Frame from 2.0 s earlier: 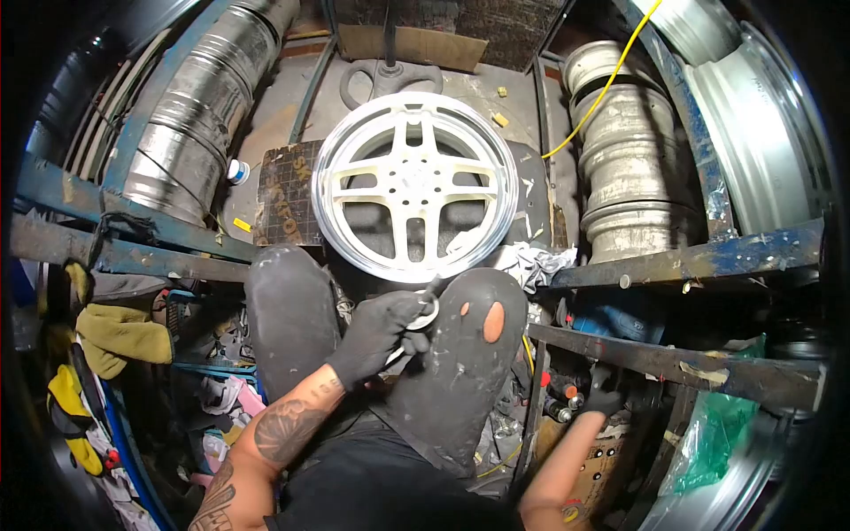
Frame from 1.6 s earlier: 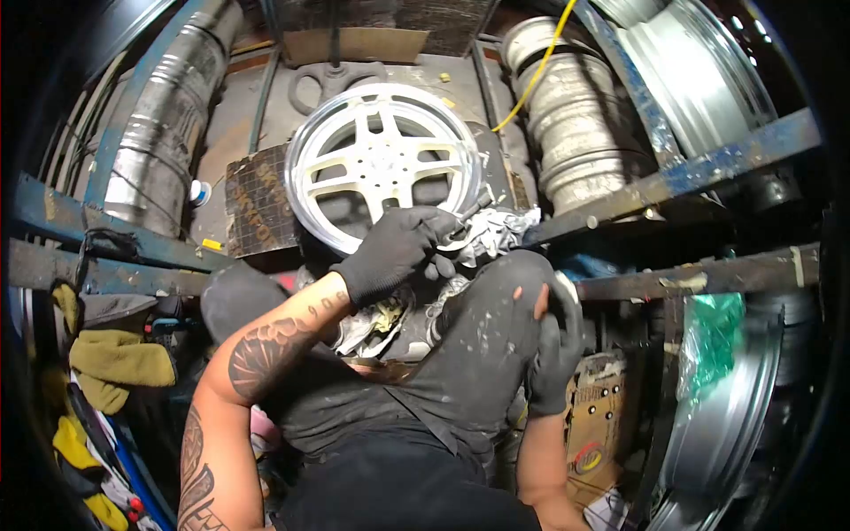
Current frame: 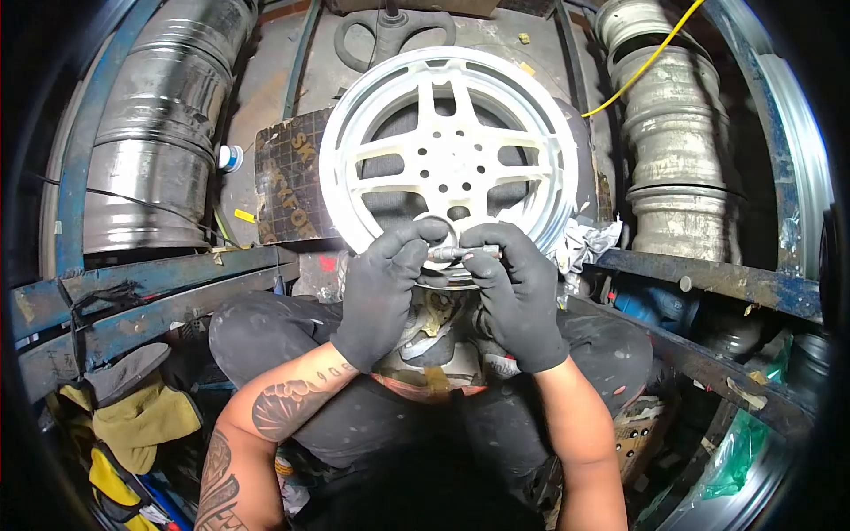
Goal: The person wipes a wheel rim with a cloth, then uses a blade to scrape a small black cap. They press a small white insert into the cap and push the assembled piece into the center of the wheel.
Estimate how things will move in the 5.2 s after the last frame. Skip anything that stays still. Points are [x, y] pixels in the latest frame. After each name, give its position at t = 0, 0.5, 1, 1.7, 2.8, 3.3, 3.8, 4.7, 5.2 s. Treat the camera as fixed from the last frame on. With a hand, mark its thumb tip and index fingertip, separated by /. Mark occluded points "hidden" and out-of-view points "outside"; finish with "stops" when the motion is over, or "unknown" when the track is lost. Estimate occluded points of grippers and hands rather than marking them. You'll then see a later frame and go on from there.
round white wheel center cap: [437, 235] [422, 249] [458, 264] [452, 274] [427, 261] [434, 271] [432, 282] [455, 265] [477, 257]
small pen-like metal tool: [464, 252] [456, 260] [507, 285] hidden hidden hidden hidden hidden [506, 279]
left hand: [425, 243]/[443, 236] [395, 227]/[423, 214] [449, 242]/[481, 221] [477, 297]/[492, 248] [428, 218]/[461, 217] [440, 236]/[442, 246] [447, 246]/[440, 271] [430, 240]/[459, 225] [464, 277]/[457, 236]
right hand: [477, 255]/[471, 241] [451, 266]/[452, 247] [486, 283]/[495, 254] [497, 318]/[509, 300] [465, 275]/[460, 221] [468, 274]/[466, 229] [464, 270]/[462, 244] [464, 276]/[470, 263] [494, 284]/[502, 254]

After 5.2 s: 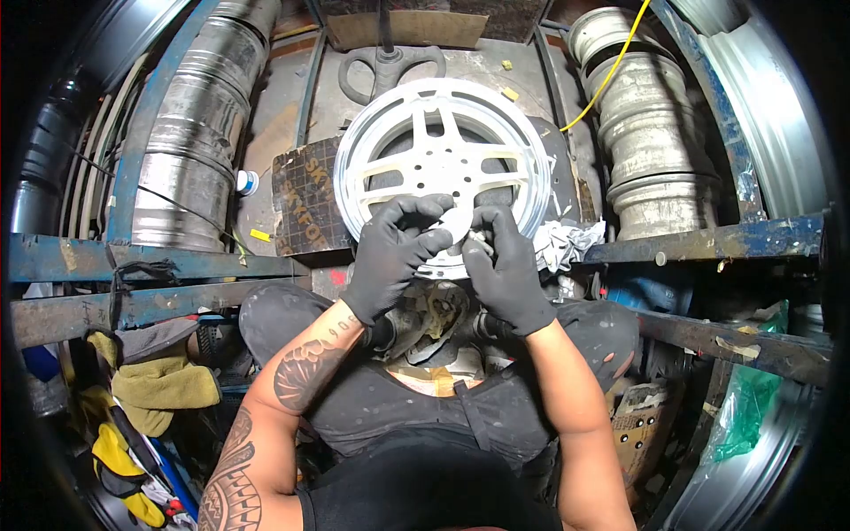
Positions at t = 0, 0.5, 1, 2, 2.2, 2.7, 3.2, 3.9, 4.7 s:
round white wheel center cap: [454, 223] [454, 218] [476, 236] [453, 219] [471, 242] [518, 340] [553, 314] [550, 250] [547, 212]
small pen-like metal tool: [478, 239] hidden hidden [515, 229] [604, 200] hidden hidden hidden hidden
left hand: [445, 235]/[439, 209] [444, 231]/[439, 214] [471, 236]/[470, 227] [459, 256]/[471, 224] [467, 280]/[494, 250] [512, 334]/[513, 327] [571, 322]/[566, 319] [563, 243]/[556, 243] [554, 226]/[553, 215]
right hand: [469, 243]/[474, 221] [469, 233]/[463, 218] [493, 245]/[486, 238] [527, 242]/[521, 228] [614, 212]/[611, 196] [539, 232]/[544, 225] [630, 263]/[632, 257] [581, 410]/[586, 401] [588, 412]/[591, 401]

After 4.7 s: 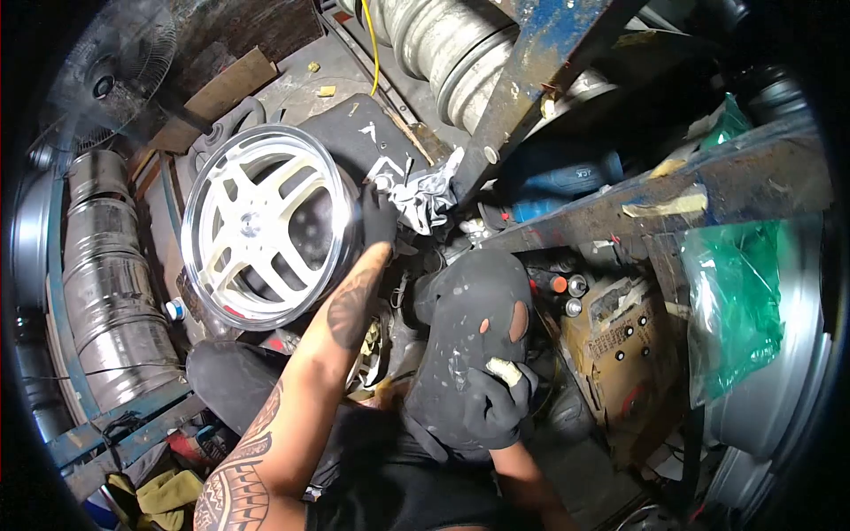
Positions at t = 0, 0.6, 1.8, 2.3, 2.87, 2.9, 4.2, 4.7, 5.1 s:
left hand: [387, 195]/[383, 184] [406, 283]/[413, 279] [441, 309]/[424, 329] [442, 360]/[450, 341] [446, 351]/[454, 344] [448, 352]/[455, 345] [438, 385]/[459, 367] [361, 335]/[374, 318] [323, 289]/[341, 304]
right hand: [482, 389]/[477, 375] [589, 382]/[592, 370] [625, 345]/[640, 337] [619, 347]/[630, 345] [629, 342]/[638, 341] [629, 342]/[638, 341] [423, 390]/[420, 363] [358, 328]/[356, 293] [365, 348]/[333, 314]

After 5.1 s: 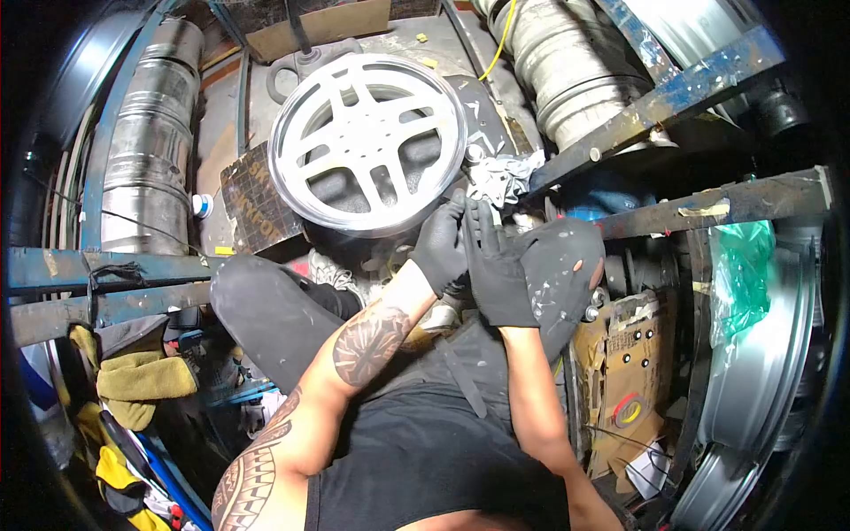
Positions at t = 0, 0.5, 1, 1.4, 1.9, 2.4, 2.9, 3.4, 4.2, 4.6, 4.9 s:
small black hex cap with white center: hidden hidden hidden hidden hidden hidden hidden [467, 285] [415, 206] [394, 174] [371, 141]
left hand: [465, 191]/[482, 207] [469, 187]/[486, 207] [498, 201]/[499, 206] [577, 351]/[585, 313] [570, 373]/[567, 357] [547, 406]/[540, 392] [555, 364]/[553, 356] [465, 265]/[492, 268] [395, 194]/[423, 190] [400, 188]/[428, 181] [347, 114]/[394, 107]
right hand: [481, 255]/[471, 213] [481, 260]/[483, 212] [489, 246]/[507, 208] [586, 266]/[590, 242] [646, 277]/[616, 261] [638, 313]/[643, 307] [638, 335]/[642, 339] [505, 290]/[513, 249] [465, 130]/[467, 131] [470, 126]/[472, 124] [504, 45]/[508, 43]

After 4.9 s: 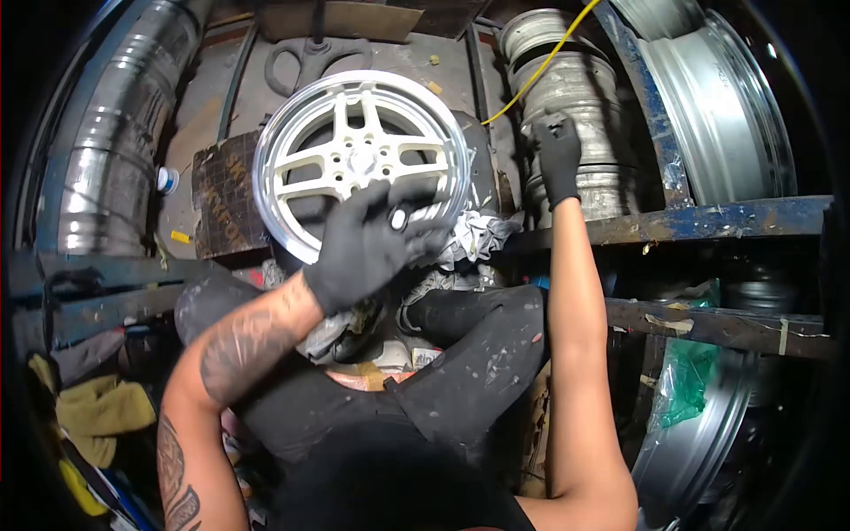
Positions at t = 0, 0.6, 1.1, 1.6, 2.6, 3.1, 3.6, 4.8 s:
small black hex cap with white center: [400, 218] [353, 184] [374, 199] [408, 205] [401, 194] stops
flat metal scraper blade: [555, 127] [424, 209] [407, 196] [442, 201] [465, 197] [468, 203] [492, 179] [454, 205]
left hand: [381, 178]/[433, 183] [314, 140]/[388, 129] [382, 198]/[381, 160] [407, 222]/[422, 191] [391, 182]/[404, 185] [401, 191]/[414, 189] [408, 201]/[411, 183] [396, 206]/[407, 178]
right hand: [540, 121]/[543, 118] [390, 220]/[397, 188] [382, 220]/[384, 179] [407, 228]/[420, 181] [461, 214]/[481, 185] [470, 199]/[480, 184] [466, 217]/[486, 182] [447, 223]/[448, 194]

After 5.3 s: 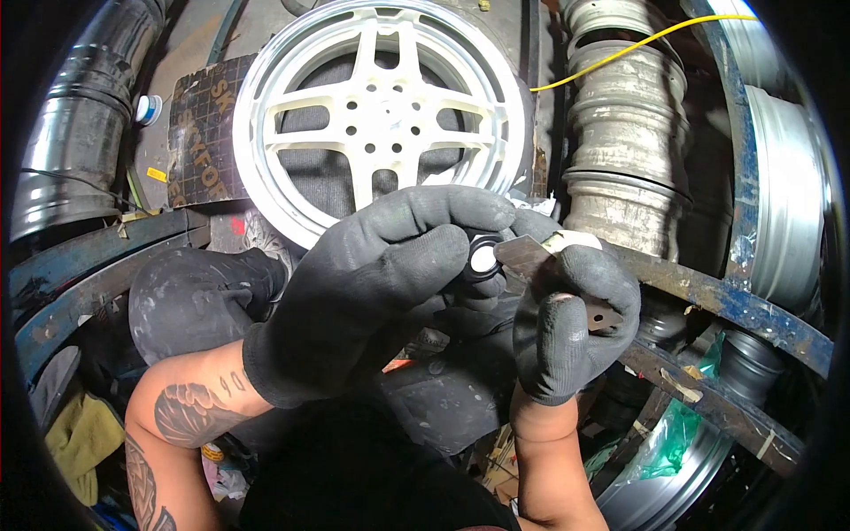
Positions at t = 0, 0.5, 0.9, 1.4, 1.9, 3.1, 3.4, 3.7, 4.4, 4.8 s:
left hand: [466, 275]/[491, 209] [458, 234]/[490, 205] [463, 271]/[480, 207] [445, 281]/[482, 220] [442, 235]/[479, 216] [450, 259]/[481, 218] [442, 228]/[485, 216] [444, 230]/[481, 217] [442, 231]/[482, 217] [453, 267]/[480, 218]

